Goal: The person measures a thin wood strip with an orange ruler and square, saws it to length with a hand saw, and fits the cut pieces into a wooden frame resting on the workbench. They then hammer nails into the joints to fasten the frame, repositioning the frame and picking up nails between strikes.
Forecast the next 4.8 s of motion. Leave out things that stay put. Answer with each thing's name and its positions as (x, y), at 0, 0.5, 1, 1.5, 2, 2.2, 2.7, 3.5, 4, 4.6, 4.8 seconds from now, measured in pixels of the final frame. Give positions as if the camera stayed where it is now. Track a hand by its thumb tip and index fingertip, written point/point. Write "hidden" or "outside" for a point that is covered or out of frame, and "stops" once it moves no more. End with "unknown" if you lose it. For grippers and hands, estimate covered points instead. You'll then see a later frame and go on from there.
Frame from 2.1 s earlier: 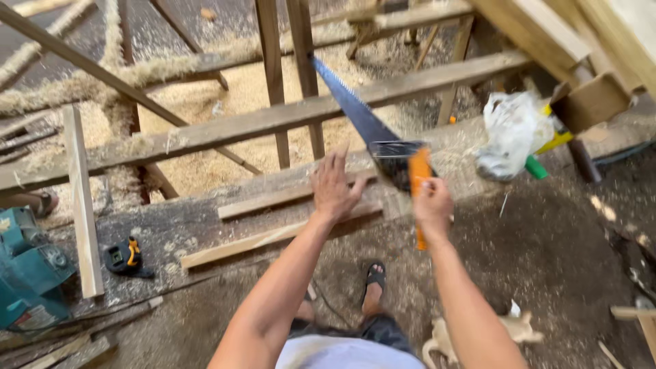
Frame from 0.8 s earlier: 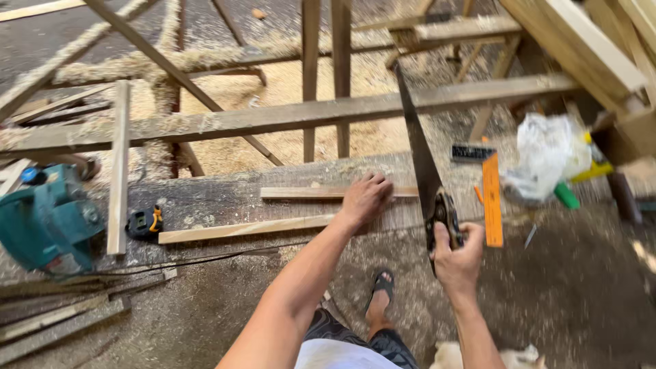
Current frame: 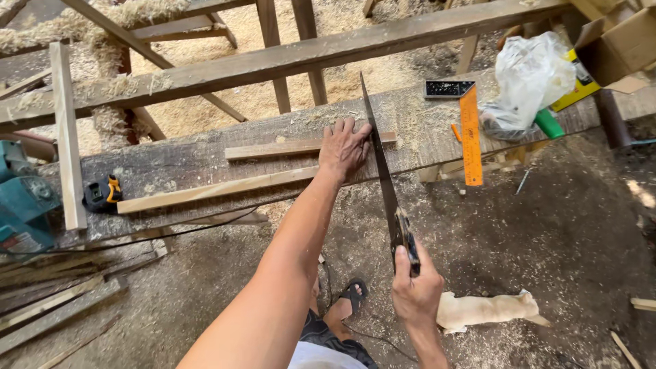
hand saw with black handle: (390, 193) (391, 194) (383, 157) (383, 157) (389, 192) (376, 133) (372, 128) (372, 118) (374, 135) (393, 219) (366, 129)
right hand: (400, 252)/(407, 240) (401, 246)/(405, 229) (399, 225)/(396, 223) (397, 220)/(398, 216) (405, 260)/(401, 245) (392, 206)/(388, 205) (390, 197)/(389, 197) (390, 185)/(386, 189) (393, 208)/(392, 202) (405, 256)/(402, 242) (386, 218)/(386, 211)

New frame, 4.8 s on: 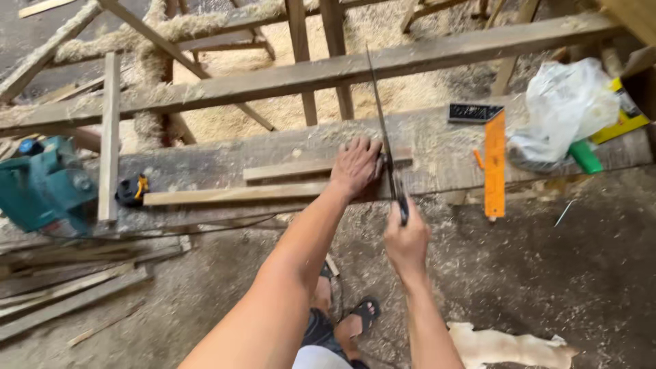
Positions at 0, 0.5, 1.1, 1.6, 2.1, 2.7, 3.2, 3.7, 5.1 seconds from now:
hand saw with black handle: (386, 149) (389, 170) (403, 236) (413, 126) (379, 78) (404, 50) (375, 78) (436, 28) (332, 163)
shorter thin wood strip: (326, 166) (324, 164) (312, 165) (315, 163) (259, 169) (259, 169) (259, 165) (369, 94) (369, 95)
longer thin wood strip: (244, 193) (244, 193) (244, 193) (244, 193) (244, 193) (244, 193) (244, 193) (244, 193) (261, 200)
small wood offcut block: hidden hidden (400, 157) (400, 157) (400, 157) (374, 115) hidden hidden hidden
left hand: (381, 156)/(379, 141) (378, 154)/(373, 142) (377, 155)/(371, 147) (392, 160)/(389, 140) (353, 153)/(354, 131) (369, 128)/(368, 102) (285, 169)/(278, 147) (381, 67)/(384, 55) (293, 164)/(289, 157)
right hand: (401, 241)/(402, 233) (402, 246)/(404, 233) (415, 292)/(424, 273) (435, 183)/(430, 189) (418, 130)/(415, 144) (456, 91)/(450, 98) (434, 102)/(434, 115) (500, 84)/(489, 96) (385, 200)/(379, 192)

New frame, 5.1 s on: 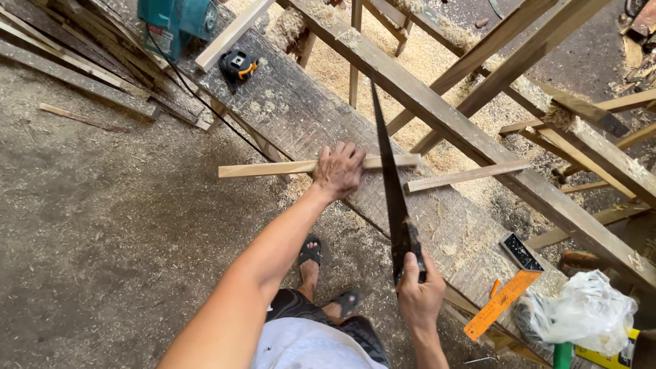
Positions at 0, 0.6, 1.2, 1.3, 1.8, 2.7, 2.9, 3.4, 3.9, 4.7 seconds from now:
hand saw with black handle: (395, 195) (377, 220) (374, 194) (374, 189) (378, 219) (374, 236) (366, 145) (365, 137) (365, 181) (360, 160)
left hand: (360, 163)/(360, 154) (354, 156)/(354, 150) (361, 159)/(356, 155) (359, 158)/(357, 154) (354, 161)/(354, 158) (355, 164)/(355, 158) (355, 165)/(353, 158) (354, 166)/(351, 159) (354, 164)/(354, 154) (348, 165)/(348, 157)
right hand: (409, 258)/(407, 246) (390, 287)/(395, 271) (389, 260)/(389, 248) (390, 261)/(389, 250) (389, 270)/(394, 254) (389, 277)/(388, 259) (376, 227)/(373, 225) (373, 216)/(373, 208) (375, 252)/(372, 248) (368, 227)/(372, 216)

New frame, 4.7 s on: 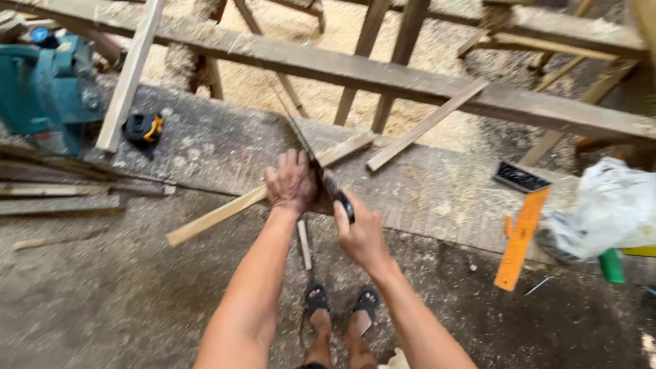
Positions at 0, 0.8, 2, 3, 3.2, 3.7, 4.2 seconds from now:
hand saw with black handle: (313, 159) (318, 168) (485, 118) (442, 138) (442, 138) (489, 137) (509, 126)
shorter thin wood strip: (426, 125) (426, 125) (426, 125) (426, 125) (426, 125) (400, 102) (380, 120)
longer thin wood strip: (270, 190) (268, 187) (242, 193) (361, 109) (360, 130) (351, 137) (352, 136)
short wood offcut stick: hidden hidden (353, 137) (453, 110) (451, 118) (466, 120) (467, 147)
left hand: (309, 168)/(305, 160) (310, 162)/(305, 154) (313, 166)/(310, 155) (373, 109)/(369, 87) (400, 124)/(400, 87) (365, 139)/(381, 107) (362, 143)/(351, 114)
right hand: (352, 224)/(352, 209) (356, 243)/(359, 221) (451, 187)/(472, 163) (452, 113)/(445, 127) (463, 128)/(453, 137) (465, 130)/(466, 139) (465, 148)/(466, 158)

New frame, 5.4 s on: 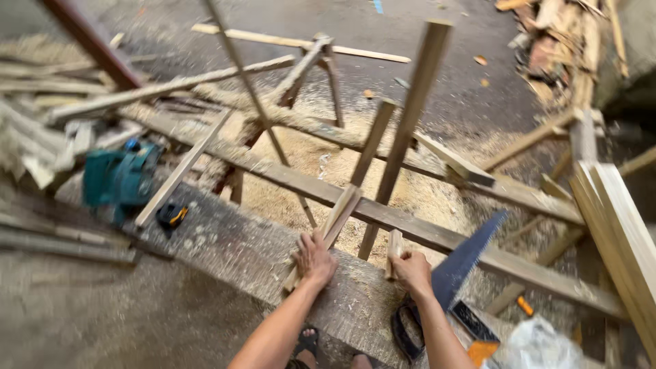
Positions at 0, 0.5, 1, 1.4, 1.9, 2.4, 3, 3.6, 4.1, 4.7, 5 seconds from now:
shorter thin wood strip: (338, 225) (339, 227) (314, 209) (312, 212) (310, 202) hidden hidden hidden hidden hidden hidden
longer thin wood strip: (320, 238) (327, 232) (306, 217) (302, 226) (308, 194) hidden hidden hidden hidden hidden hidden
left hand: (328, 253)/(317, 229) (332, 244)/(324, 225) (316, 227)/(308, 209) (316, 229)/(304, 212) (345, 267)/(349, 244) outside outside unknown
right hand: (392, 257)/(396, 266) (387, 243)/(396, 237) (363, 255)/(370, 251) (377, 289)/(382, 283) (433, 360)/(436, 351) outside outside unknown

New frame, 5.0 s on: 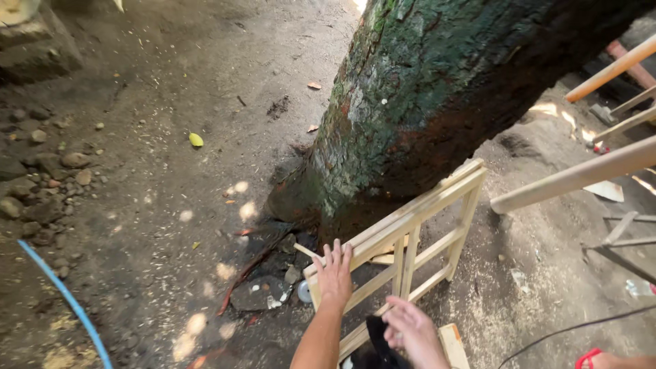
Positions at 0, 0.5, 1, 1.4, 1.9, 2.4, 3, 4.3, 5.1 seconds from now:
wooden frame with crossbars: (405, 261) (420, 272) (453, 300) (409, 331) outside outside outside outside hidden
left hand: (346, 278)/(347, 246) (362, 308)/(369, 277) outside/(412, 357) outside outside unknown
right hand: (387, 315)/(387, 300) (394, 311)/(397, 294) (457, 336)/(443, 327) (453, 353)/(449, 331) outside outside unknown

